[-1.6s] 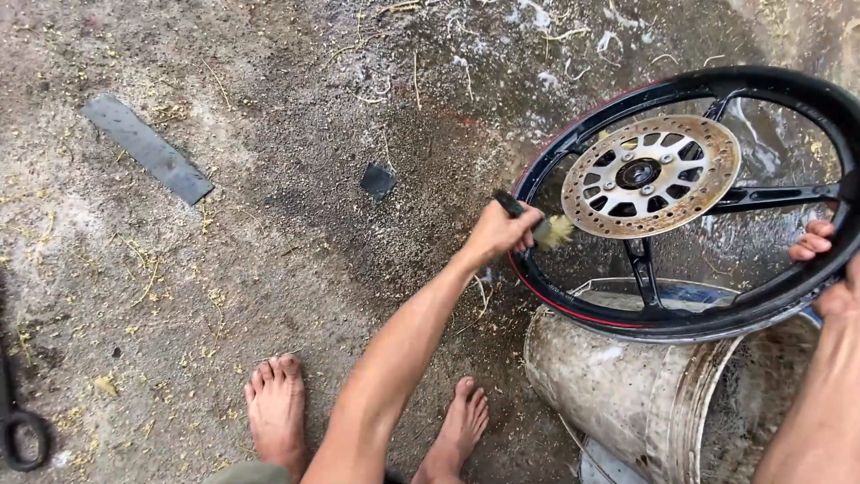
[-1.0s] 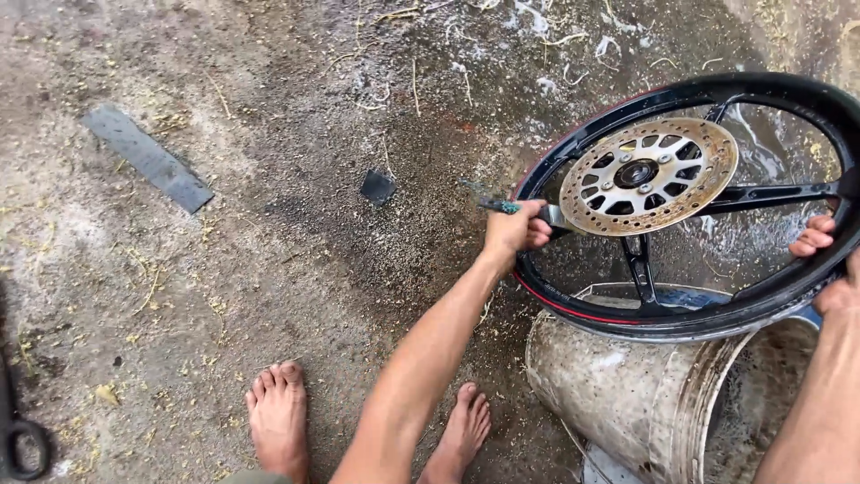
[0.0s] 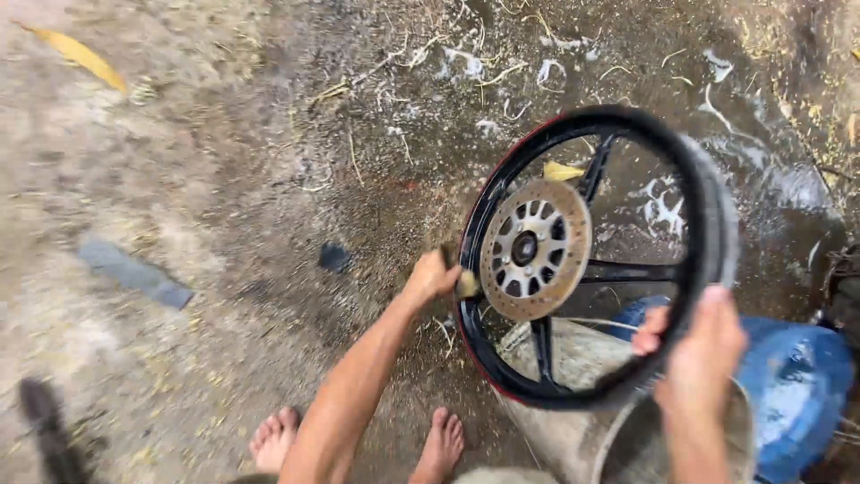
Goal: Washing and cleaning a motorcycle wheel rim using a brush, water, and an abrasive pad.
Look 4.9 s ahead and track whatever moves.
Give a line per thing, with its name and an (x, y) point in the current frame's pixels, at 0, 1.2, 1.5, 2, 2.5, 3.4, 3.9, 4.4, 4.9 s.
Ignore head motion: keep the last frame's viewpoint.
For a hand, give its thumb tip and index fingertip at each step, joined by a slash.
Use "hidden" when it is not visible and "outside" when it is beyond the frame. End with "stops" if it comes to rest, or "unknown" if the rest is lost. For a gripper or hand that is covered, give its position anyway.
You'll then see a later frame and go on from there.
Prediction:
black motorcycle wheel rim with brake disc: (571, 255) hidden hidden hidden outside (385, 365) (371, 358) (369, 359) outside
paintbrush with dark green handle: (458, 273) outside hidden outside outside hidden hidden outside outside

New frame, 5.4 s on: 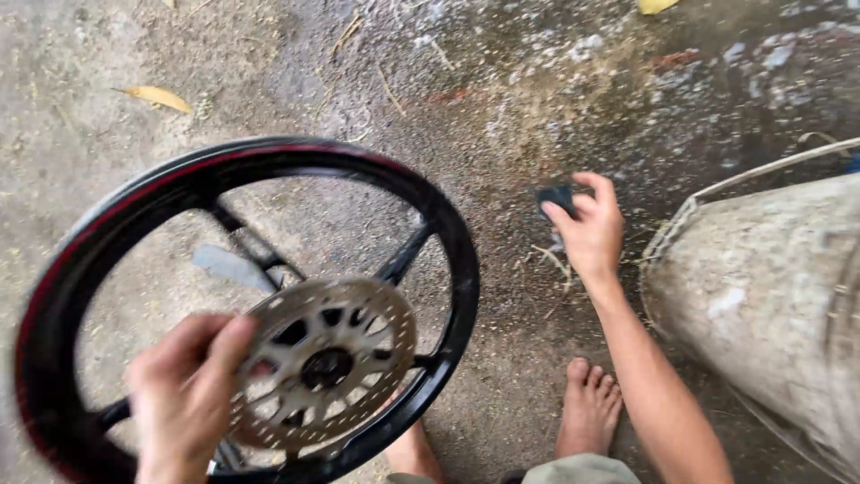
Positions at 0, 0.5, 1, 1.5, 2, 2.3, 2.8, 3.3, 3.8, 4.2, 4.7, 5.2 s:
black motorcycle wheel rim with brake disc: (275, 333) (409, 221) (405, 201) (402, 200) (405, 199) (403, 197) (400, 197) (400, 201) stops
small dark abrasive pad: (556, 203) (608, 263) (573, 309) (557, 266) (552, 220) (543, 320) (545, 182) (536, 153) (566, 204) (551, 170) (508, 120) (530, 143)
left hand: (255, 323)/(254, 328) (379, 164)/(383, 179) (401, 179)/(369, 146) (488, 262)/(463, 198) (482, 252)/(459, 197) (478, 251)/(459, 198) (476, 255)/(459, 201) (473, 263)/(464, 207) (467, 269)/(469, 215) (467, 268)/(468, 213) (463, 271)/(468, 216) (457, 273)/(467, 218)
right hand: (547, 206)/(576, 178) (631, 262)/(627, 262) (566, 291)/(566, 289) (547, 240)/(553, 240) (545, 196)/(557, 195) (537, 289)/(545, 288) (529, 154)/(548, 161) (521, 126)/(535, 128) (537, 176)/(551, 179) (518, 145)/(534, 149) (480, 97)/(495, 90) (497, 128)/(512, 119)

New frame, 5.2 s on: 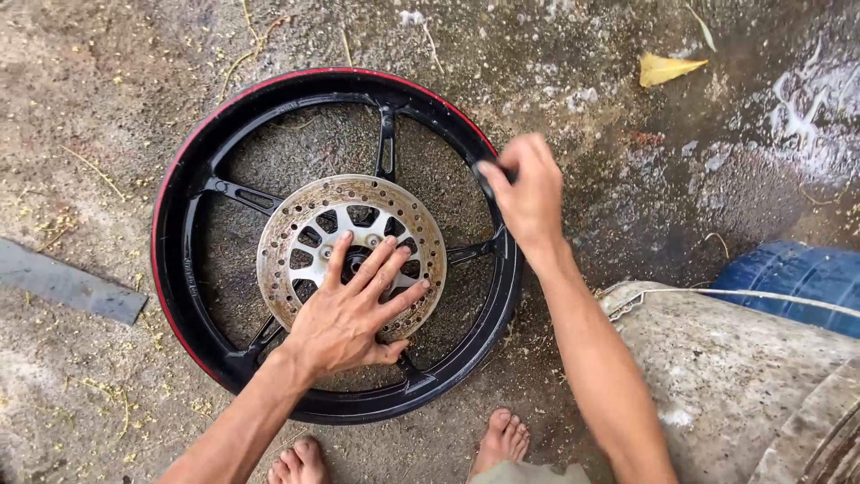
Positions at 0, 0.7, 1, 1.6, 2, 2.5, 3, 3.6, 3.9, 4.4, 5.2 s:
black motorcycle wheel rim with brake disc: (343, 253) (336, 252) (332, 250) (340, 249) (339, 243) (341, 247) (348, 275) (330, 275) (343, 267) (352, 266) (360, 267)
small dark abrasive pad: (490, 176) (463, 133) (486, 158) (446, 117) (519, 255) (515, 267) (487, 360) (493, 342) (512, 325) hidden hidden
left hand: (406, 343)/(431, 283) (402, 346)/(429, 284) (401, 348)/(430, 286) (401, 348)/(432, 286) (398, 346)/(430, 285) (398, 349)/(423, 284) (509, 399)/(517, 368) (483, 347)/(498, 312) (490, 330)/(513, 290) (392, 411)/(438, 379) (460, 393)/(488, 360)
right hand: (479, 171)/(501, 169) (443, 127)/(467, 127) (470, 149)/(491, 152) (440, 119)/(466, 121) (511, 243)/(535, 251) (509, 253)/(530, 266) (528, 382)/(516, 348) (806, 387)/(799, 398) (647, 461)/(611, 433) (483, 451)/(492, 407) (502, 378)/(489, 339)

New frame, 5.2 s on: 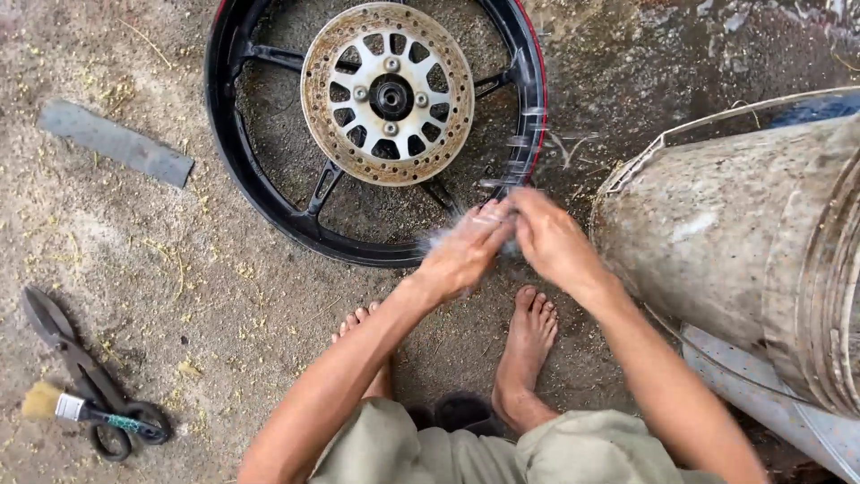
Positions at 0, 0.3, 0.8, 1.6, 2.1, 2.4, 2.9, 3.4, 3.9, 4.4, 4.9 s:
black motorcycle wheel rim with brake disc: (383, 97) (395, 97) (415, 91) (420, 99) (413, 91) (408, 110) (405, 98) (404, 98) (402, 99) stops
small dark abrasive pad: hidden hidden hidden (325, 234) (254, 177) (247, 170) (303, 212) (355, 251) (288, 206) (356, 247) (397, 263)
left hand: (487, 255)/(512, 220) (340, 280)/(364, 253) (250, 210)/(270, 197) (323, 258)/(338, 242) (235, 202)/(272, 181) (237, 203)/(264, 189) (296, 229)/(311, 222) (340, 266)/(347, 261) (278, 227)/(295, 221) (363, 271)/(373, 263) (387, 289)/(398, 275)
right hand: (527, 232)/(512, 197) (479, 244)/(485, 206) (448, 259)/(434, 250) (447, 266)/(434, 255) (481, 236)/(456, 235) (512, 211)/(498, 203) (427, 259)/(411, 248) (434, 254)/(410, 247) (430, 251)/(408, 244) (425, 249)/(406, 243) (422, 249)/(409, 243)

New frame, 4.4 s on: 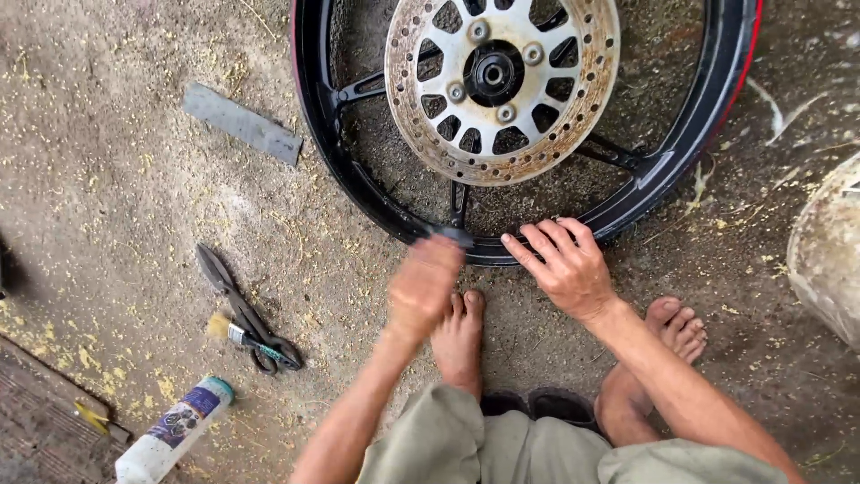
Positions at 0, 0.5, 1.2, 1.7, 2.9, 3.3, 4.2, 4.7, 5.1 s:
black motorcycle wheel rim with brake disc: (511, 73) (505, 71) (518, 59) (518, 47) (514, 59) (512, 63) (503, 65) (514, 65) (508, 70)
small dark abrasive pad: (453, 239) (494, 266) (457, 253) (407, 217) (356, 190) (360, 179) (469, 272) (396, 230) (373, 201)
left hand: (458, 266)/(469, 258) (480, 295)/(494, 280) (440, 273)/(451, 259) (406, 251)/(418, 235) (350, 205)/(367, 190) (360, 212)/(377, 204) (458, 268)/(469, 252) (399, 238)/(392, 224) (359, 221)/(368, 216)

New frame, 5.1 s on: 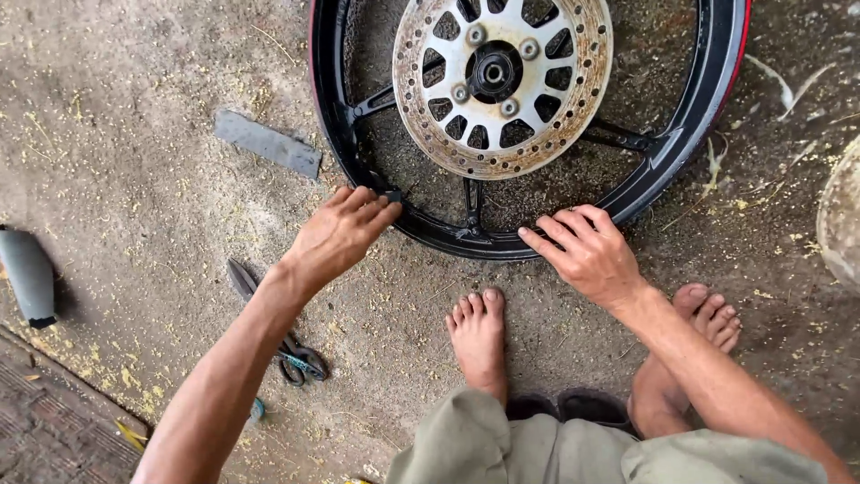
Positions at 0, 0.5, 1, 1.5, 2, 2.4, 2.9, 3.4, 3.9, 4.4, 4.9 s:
black motorcycle wheel rim with brake disc: (513, 69) (511, 72) (513, 67) (497, 62) (516, 62) (527, 63) (515, 64) (514, 60) (512, 60) (512, 62) (505, 66)
small dark abrasive pad: (390, 199) (479, 243) (463, 239) (472, 225) (481, 234) (488, 240) (579, 232) (561, 234) (603, 227) (585, 234) (517, 252)
left hand: (376, 218)/(385, 213) (460, 257)/(465, 259) (458, 259)/(465, 250) (478, 248)/(484, 238) (447, 240)/(458, 236) (493, 259)/(501, 248) (566, 255)/(575, 243) (551, 258)/(570, 247) (575, 246)/(598, 240) (560, 265)/(581, 252) (512, 281)/(527, 269)
right hand: (547, 244)/(531, 236) (545, 244)/(529, 235) (539, 251)/(525, 235) (615, 228)/(598, 218) (591, 249)/(580, 235) (573, 251)/(571, 240) (597, 243)/(608, 217) (614, 235)/(620, 205) (627, 222)/(615, 202) (636, 218)/(622, 202) (639, 211)/(626, 190)

